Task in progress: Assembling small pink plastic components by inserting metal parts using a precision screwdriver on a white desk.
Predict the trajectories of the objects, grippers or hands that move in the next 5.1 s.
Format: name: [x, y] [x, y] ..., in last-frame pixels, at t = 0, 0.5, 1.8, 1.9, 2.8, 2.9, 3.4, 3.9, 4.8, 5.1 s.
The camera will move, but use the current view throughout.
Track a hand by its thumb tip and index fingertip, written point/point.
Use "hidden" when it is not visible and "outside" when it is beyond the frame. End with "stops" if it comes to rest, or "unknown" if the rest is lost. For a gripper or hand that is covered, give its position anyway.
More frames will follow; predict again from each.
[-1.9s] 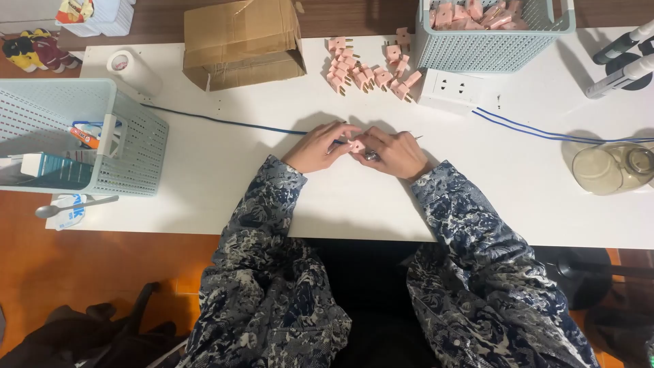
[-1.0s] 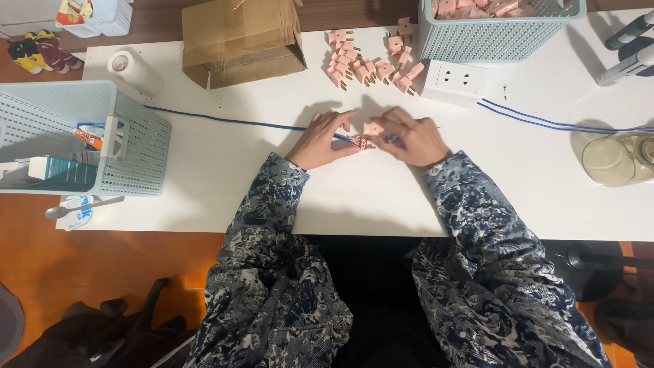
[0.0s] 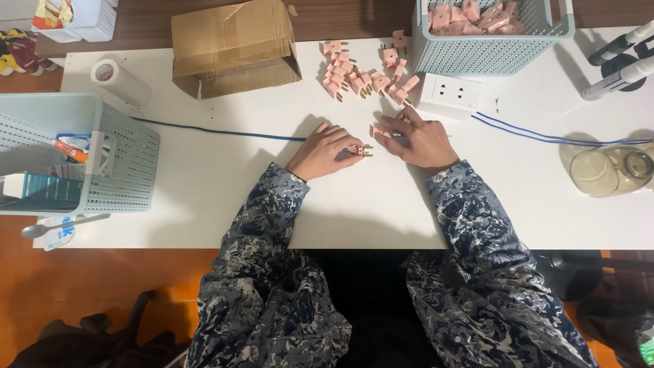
clear-handled screwdriver: [401, 135] [394, 131] [397, 124] [398, 123] [404, 117] [411, 116] [397, 125] [389, 117] [396, 115] [398, 118]
blue cable with stripped ends: [243, 134] [245, 132] [239, 125] [239, 125] [239, 125] [239, 125] [237, 130] [225, 131] [204, 116] [210, 126]
brass plug prong: [367, 146] [367, 147] [365, 143] [365, 143] [365, 143] [365, 143] [364, 146] [364, 151] [355, 147] [353, 148]
brass plug prong: [367, 155] [367, 156] [366, 151] [366, 151] [366, 151] [366, 151] [365, 155] [363, 159] [356, 157] [353, 156]
small pink cable clamp: hidden hidden [332, 126] [328, 125] stops
left hand: [363, 161]/[361, 145] [363, 162]/[360, 147] [333, 134]/[333, 122] [329, 131]/[329, 121] [321, 129]/[321, 121] [320, 129]/[320, 115] [349, 161]/[350, 145] [349, 160]/[349, 147] [346, 161]/[346, 152] [343, 159]/[339, 153]
right hand: [377, 142]/[381, 122] [386, 137]/[382, 121] [398, 126]/[405, 102] [399, 126]/[405, 101] [406, 119]/[406, 98] [411, 120]/[407, 98] [394, 127]/[387, 106] [387, 117]/[381, 101] [392, 116]/[390, 97] [394, 118]/[393, 101]

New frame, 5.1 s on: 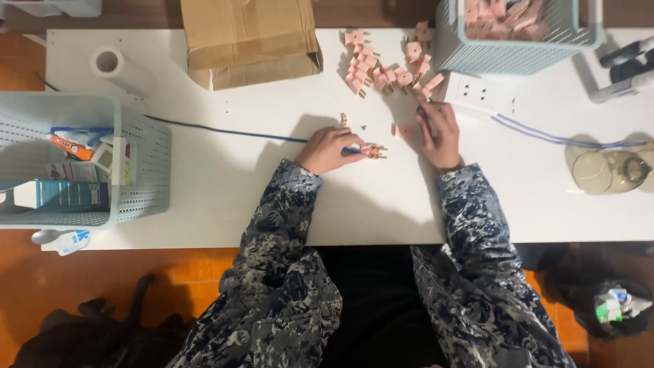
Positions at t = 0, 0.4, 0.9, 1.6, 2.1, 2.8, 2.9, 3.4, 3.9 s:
clear-handled screwdriver: [422, 116] [422, 121] [422, 126] [416, 114] [422, 115] [448, 125] [444, 124] [427, 123] [412, 122]
blue cable with stripped ends: [253, 135] [271, 146] [288, 154] [306, 113] [297, 131] [298, 169] [294, 170] [282, 167] [283, 162]
brass plug prong: [382, 148] [386, 148] [394, 149] [388, 133] [392, 139] [395, 156] [394, 156] [390, 155] [391, 152]
brass plug prong: [381, 156] [386, 158] [394, 158] [389, 142] [393, 149] [394, 163] stops
left hand: [366, 156]/[361, 149] [365, 158]/[361, 149] [379, 158]/[374, 144] [377, 152]/[375, 137] [371, 148]/[371, 139] [375, 153]/[374, 147] [375, 154]/[373, 148] [373, 158]/[370, 150] [371, 153]/[371, 147]
right hand: [418, 115]/[419, 99] [413, 120]/[413, 104] [411, 124]/[410, 109] [409, 122]/[423, 104] [418, 114]/[432, 100] [436, 117]/[446, 108] [430, 117]/[445, 111] [420, 121]/[427, 116] [415, 122]/[413, 117]

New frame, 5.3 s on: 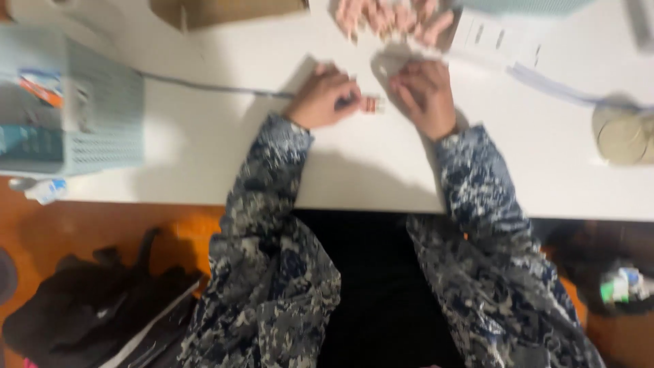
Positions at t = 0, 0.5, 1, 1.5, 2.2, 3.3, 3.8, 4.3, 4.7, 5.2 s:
blue cable with stripped ends: [235, 90] [246, 91] [247, 93] [248, 93] [245, 93] [246, 94] [246, 94] [242, 94] stops
right hand: [394, 84]/[394, 78] [368, 106]/[378, 93] [368, 103]/[373, 93] [393, 90]/[399, 75] [368, 107]/[373, 91] [372, 102]/[371, 91] [367, 109]/[377, 91] [366, 118]/[372, 106] [366, 121]/[369, 109] [365, 115]/[368, 108]

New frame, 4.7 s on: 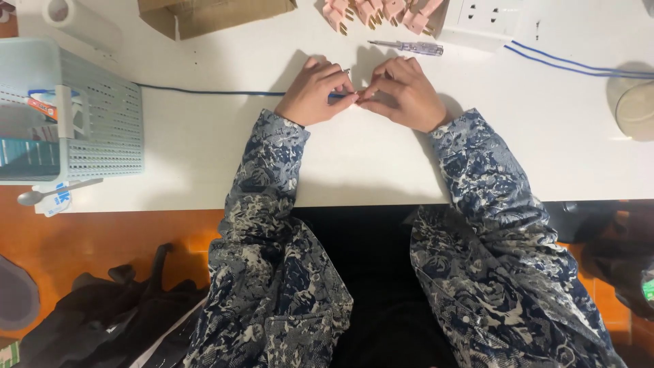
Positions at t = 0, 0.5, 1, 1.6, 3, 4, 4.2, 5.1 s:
brass plug prong: hidden hidden hidden hidden [371, 101] [367, 102] [367, 101] [379, 70]
left hand: [357, 97]/[347, 95] [352, 97]/[349, 91] [355, 98]/[351, 88] [356, 95]/[347, 87] [355, 99]/[363, 93] stops
right hand: [362, 110]/[364, 98] [360, 105]/[363, 98] [361, 95]/[362, 83] [356, 95]/[364, 80] [373, 95]/[375, 86] [371, 109]/[373, 98] [372, 106]/[375, 96] [377, 79]/[384, 73]

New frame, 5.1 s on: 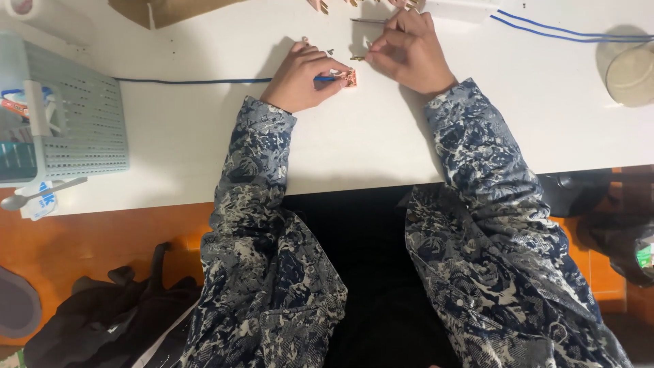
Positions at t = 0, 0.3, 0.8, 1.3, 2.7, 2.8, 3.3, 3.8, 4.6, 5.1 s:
brass plug prong: [358, 58] [358, 58] [358, 58] [358, 58] [361, 67] stops
brass plug prong: [368, 47] [361, 57] [361, 56] [361, 56] [361, 56] [361, 56] [361, 56] [359, 56] [360, 73] [357, 76]
left hand: [347, 82]/[350, 76] [345, 76]/[345, 71] [341, 74]/[337, 76] [322, 67]/[328, 66] [351, 71]/[351, 74] [352, 73]/[351, 72] [351, 71]/[348, 73] [353, 86]/[345, 72] [351, 74]/[349, 78] [351, 74]/[345, 75]
right hand: [365, 57]/[373, 51] [360, 62]/[369, 51] [350, 90]/[355, 64] [363, 72]/[367, 46] [367, 68]/[365, 64] [365, 70]/[364, 65] [362, 73]/[359, 67] [360, 57]/[360, 49] [366, 75]/[362, 67] [361, 79]/[353, 71]

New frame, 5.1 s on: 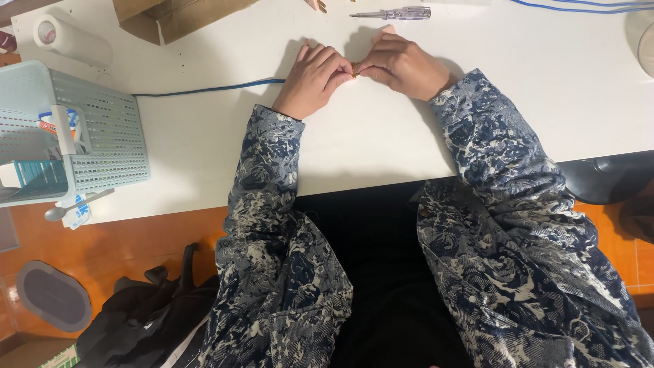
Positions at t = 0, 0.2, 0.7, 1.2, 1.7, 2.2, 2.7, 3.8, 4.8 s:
clear-handled screwdriver: [393, 14] [393, 14] [393, 14] [393, 14] [376, 22] [393, 12] [367, 38] [420, 21] [381, 44]
pink plug cover: [386, 32] [386, 32] [386, 32] [386, 32] [386, 32] [386, 32] hidden [374, 34] [339, 65]
pink plug base: [349, 73] [349, 74] [341, 73] [339, 73] [336, 79] [345, 70] [346, 64] [335, 69] [335, 69]
left hand: [349, 73]/[344, 74] [352, 76]/[346, 73] [304, 54]/[302, 36] [344, 78]/[344, 65] [343, 86]/[337, 76] [354, 76]/[344, 68] [355, 67]/[344, 62] [305, 36]/[304, 38] [318, 47]/[315, 49]
right hand: [360, 77]/[352, 69] [358, 82]/[352, 73] [364, 59]/[365, 40] [373, 38]/[376, 17] [388, 17]/outside [394, 16]/[406, 6] [377, 37]/[374, 19] [380, 39]/[375, 15] [343, 76]/[346, 52]

